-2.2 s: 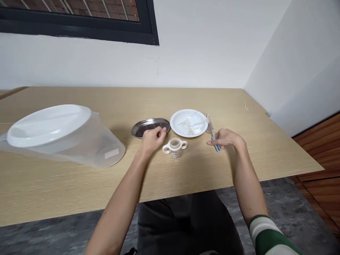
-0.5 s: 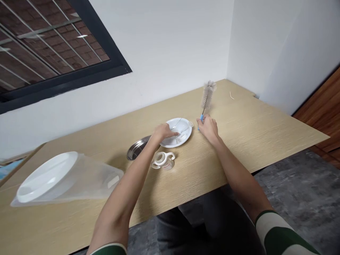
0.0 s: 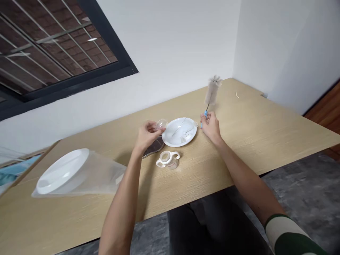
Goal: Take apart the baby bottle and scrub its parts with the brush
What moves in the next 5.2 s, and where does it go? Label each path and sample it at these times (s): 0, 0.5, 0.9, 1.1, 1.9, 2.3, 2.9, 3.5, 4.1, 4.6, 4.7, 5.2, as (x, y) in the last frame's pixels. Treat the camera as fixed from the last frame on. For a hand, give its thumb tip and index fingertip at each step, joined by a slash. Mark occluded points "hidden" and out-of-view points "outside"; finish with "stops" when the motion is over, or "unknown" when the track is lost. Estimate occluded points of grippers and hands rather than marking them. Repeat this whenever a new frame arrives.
bottle brush with blue handle: (210, 99) (177, 123) (170, 131) (167, 137) (171, 130) (172, 129) (169, 131) (166, 136) stops
clear plastic bottle cap: (161, 126) (149, 140) (146, 144) (145, 144) (145, 143) (143, 142) (142, 140) (141, 141) (140, 140) (140, 142) (141, 142) (143, 141)
left hand: (165, 130)/(158, 126) (155, 143)/(145, 137) (155, 146)/(146, 138) (155, 146)/(142, 137) (152, 146)/(144, 137) (149, 145)/(146, 138) (140, 142)/(147, 140) (135, 140)/(145, 141) (137, 142)/(145, 142) (143, 143)/(146, 140) (142, 142)/(146, 140) (142, 142)/(146, 138)
right hand: (202, 115)/(204, 116) (189, 125)/(190, 127) (182, 137)/(183, 135) (180, 140)/(179, 137) (182, 136)/(183, 135) (182, 136)/(183, 135) (181, 138)/(181, 136) stops

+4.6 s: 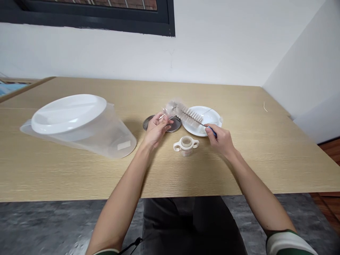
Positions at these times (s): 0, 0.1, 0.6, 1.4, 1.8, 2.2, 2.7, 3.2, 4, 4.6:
left hand: (169, 116)/(168, 115) (168, 116)/(169, 115) (168, 115)/(170, 112) (173, 122)/(165, 109) (171, 119)/(166, 110) (171, 118)/(169, 113) (172, 119)/(168, 114) (173, 119)/(169, 112) (173, 120)/(168, 112) (166, 113)/(166, 113)

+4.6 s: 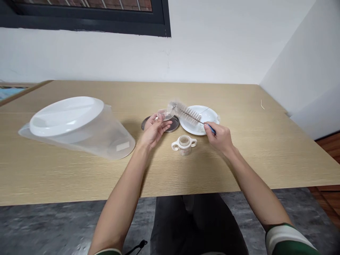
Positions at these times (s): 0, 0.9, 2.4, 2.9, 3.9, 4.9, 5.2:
left hand: (163, 113)/(163, 113) (158, 109)/(166, 113) (170, 120)/(165, 114) (166, 116)/(164, 114) (160, 112)/(163, 114) (164, 115)/(163, 112) (160, 112)/(162, 116)

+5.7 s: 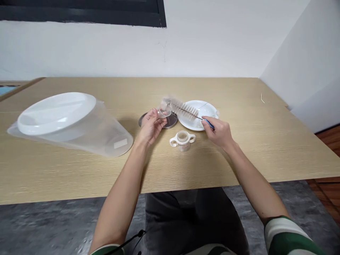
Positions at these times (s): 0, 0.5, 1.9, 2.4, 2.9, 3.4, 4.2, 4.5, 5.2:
left hand: (156, 107)/(161, 110) (162, 111)/(158, 111) (172, 121)/(163, 112) (170, 120)/(162, 110) (170, 120)/(162, 109) (170, 119)/(161, 109) (168, 116)/(161, 110) (163, 111)/(164, 111) (166, 115)/(160, 109)

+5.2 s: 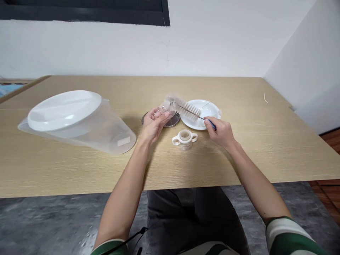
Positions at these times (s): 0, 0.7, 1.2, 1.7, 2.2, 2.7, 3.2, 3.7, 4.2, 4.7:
bottle brush with blue handle: (192, 113) (196, 109) (195, 110) (197, 109) (192, 116) (193, 120) (189, 122) (190, 121) (187, 118) (188, 117)
left hand: (169, 113)/(163, 108) (171, 116)/(165, 107) (171, 117)/(165, 107) (172, 117)/(166, 108) (166, 114)/(161, 104) (167, 114)/(167, 109) (171, 121)/(168, 105) (171, 118)/(169, 109) (167, 110)/(166, 113) (165, 110)/(166, 110)
right hand: (207, 121)/(203, 120) (209, 119)/(206, 119) (208, 120)/(205, 119) (210, 119)/(206, 118) (207, 123)/(203, 121) (207, 125)/(205, 126) (203, 126)/(205, 132) (201, 128)/(207, 127) (206, 124)/(203, 121) (204, 124)/(206, 122)

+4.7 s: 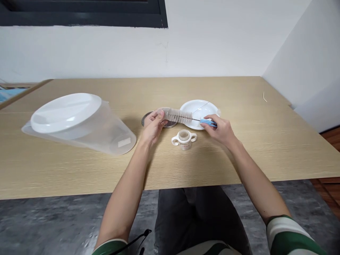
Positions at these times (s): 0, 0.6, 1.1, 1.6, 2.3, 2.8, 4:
right hand: (203, 124)/(205, 122) (202, 125)/(206, 124) (203, 123)/(205, 126) (201, 126)/(202, 125) (197, 130)/(201, 125) (202, 124)/(205, 127) (199, 128)/(201, 126)

